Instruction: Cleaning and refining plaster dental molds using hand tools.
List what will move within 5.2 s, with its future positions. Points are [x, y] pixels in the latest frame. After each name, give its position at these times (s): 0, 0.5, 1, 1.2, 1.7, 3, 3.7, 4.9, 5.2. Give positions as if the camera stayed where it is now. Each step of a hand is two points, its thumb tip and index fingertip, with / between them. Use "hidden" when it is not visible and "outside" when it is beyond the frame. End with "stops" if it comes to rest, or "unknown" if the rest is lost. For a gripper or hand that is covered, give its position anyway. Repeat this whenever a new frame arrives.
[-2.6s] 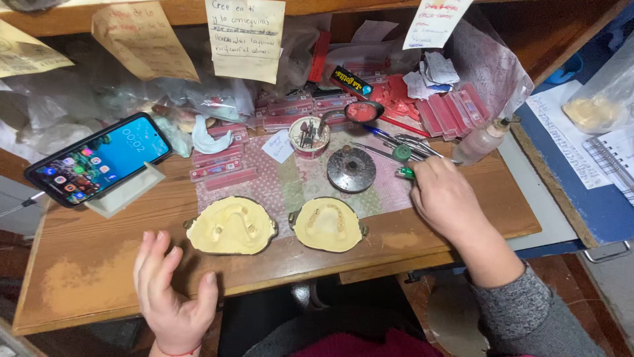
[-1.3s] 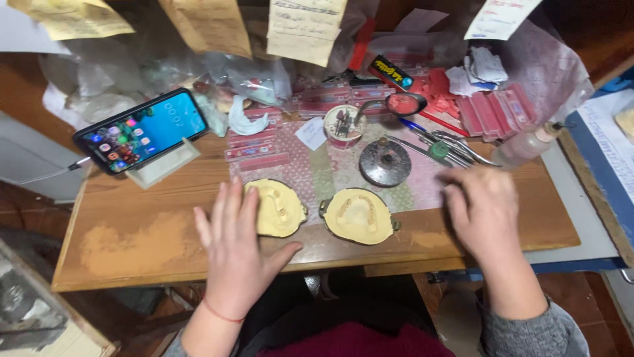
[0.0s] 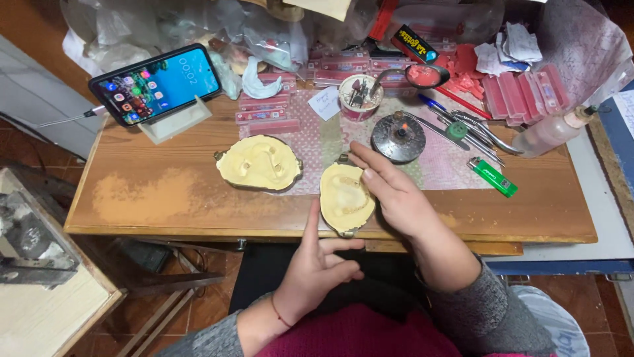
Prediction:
round yellow plaster dental mold in metal flask: [346, 197] [353, 238] [409, 269] [401, 267] [396, 257] [355, 207] [362, 186] [359, 168] [358, 167]
thin metal dental carving tool: [479, 147] [479, 147] [479, 147] [479, 147] [479, 147] [479, 147] hidden [498, 155] [474, 153]
left hand: [351, 267]/[313, 204] [363, 286]/[331, 211] [386, 324]/[403, 229] [377, 318]/[392, 221] [360, 308]/[353, 203] [375, 254]/[333, 168] [377, 217]/[344, 148] [363, 212]/[349, 125] [356, 209]/[352, 123]
right hand: [364, 175]/[354, 147] [393, 232]/[381, 208] [494, 294]/[475, 255] [485, 293]/[466, 251] [473, 311]/[466, 263] [478, 184]/[477, 178] [500, 111]/[494, 102] [498, 138]/[500, 122] [454, 138]/[443, 129]

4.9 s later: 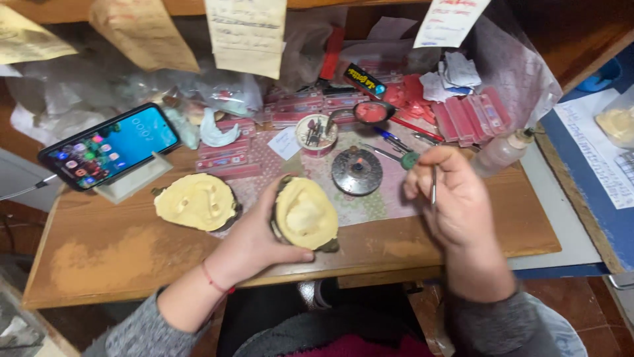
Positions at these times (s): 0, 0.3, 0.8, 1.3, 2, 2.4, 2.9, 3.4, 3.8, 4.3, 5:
thin metal dental carving tool: [434, 186] [419, 182] [422, 181] [404, 176] [409, 185] [406, 186] [416, 189] [409, 181] [406, 180] [404, 182] [409, 184]
left hand: [311, 259]/[291, 174] [305, 255]/[295, 171] [303, 251]/[301, 168] [299, 242]/[290, 166] stops
right hand: [424, 177]/[424, 161] [394, 174]/[385, 165] [407, 169]/[390, 165] [410, 171]/[396, 173] [407, 179]/[392, 172] [404, 180]/[391, 174] [398, 183]/[390, 173] [409, 173]/[393, 169] [416, 171]/[392, 170] [404, 179]/[395, 172] [411, 176]/[397, 171]

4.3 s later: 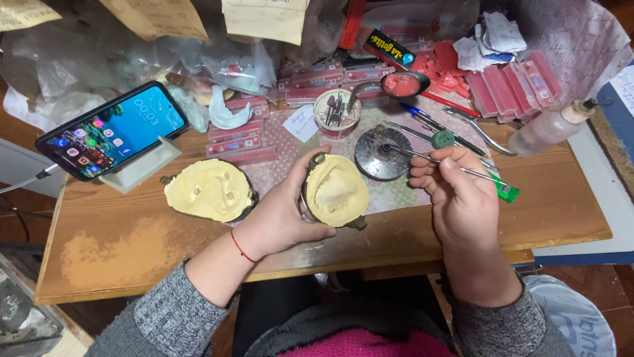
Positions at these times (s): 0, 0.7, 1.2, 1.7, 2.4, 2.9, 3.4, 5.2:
thin metal dental carving tool: [446, 165] [450, 167] [451, 167] [448, 166] [450, 165] [451, 164] [453, 165] [437, 154]
left hand: [332, 234]/[326, 147] [330, 233]/[329, 150] [328, 234]/[329, 152] [328, 234]/[329, 151] [330, 233]/[328, 148] [330, 232]/[328, 147] [333, 232]/[297, 154] [288, 247]/[274, 227]
right hand: [449, 161]/[438, 154] [458, 157]/[441, 153] [457, 159]/[442, 154] [457, 157]/[440, 154] [461, 153]/[441, 153] [461, 152]/[442, 152] [461, 154]/[441, 154] [446, 144]/[430, 151]

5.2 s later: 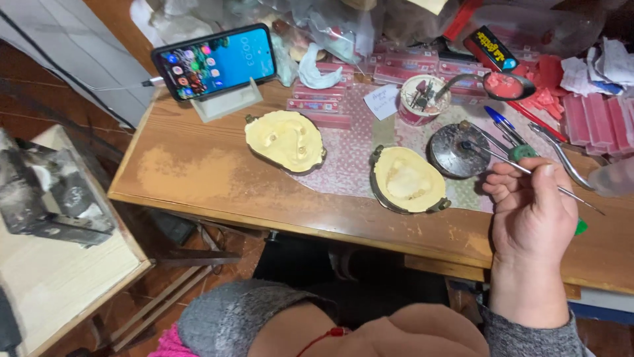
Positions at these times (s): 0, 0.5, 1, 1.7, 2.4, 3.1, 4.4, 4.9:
round yellow plaster dental mold in metal flask: [407, 179] [407, 179] [407, 179] [417, 191] [408, 236] [396, 235] [383, 249] [406, 175]
thin metal dental carving tool: [535, 176] [545, 182] [553, 191] [556, 189] [558, 188] [556, 187] [545, 187] [547, 185]
right hand: [551, 168]/[527, 171] [555, 171]/[533, 172] [560, 177]/[537, 171] [569, 179]/[544, 175] [571, 177]/[547, 175] [570, 177]/[547, 172] [560, 176]/[536, 171] [563, 176]/[538, 171]

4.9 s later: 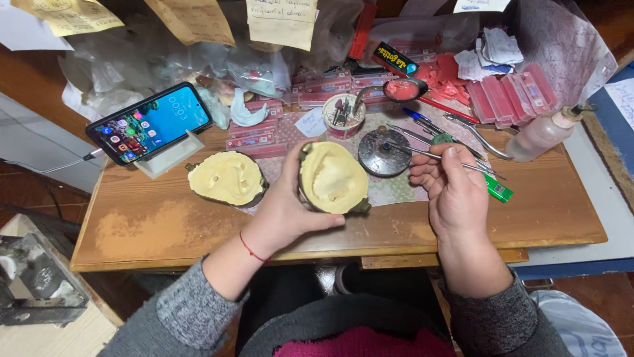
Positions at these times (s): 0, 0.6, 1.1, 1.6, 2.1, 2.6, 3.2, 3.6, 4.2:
left hand: [343, 222]/[311, 139] [340, 218]/[339, 139] [335, 215]/[332, 136] [337, 217]/[336, 136] [335, 215]/[330, 134] stops

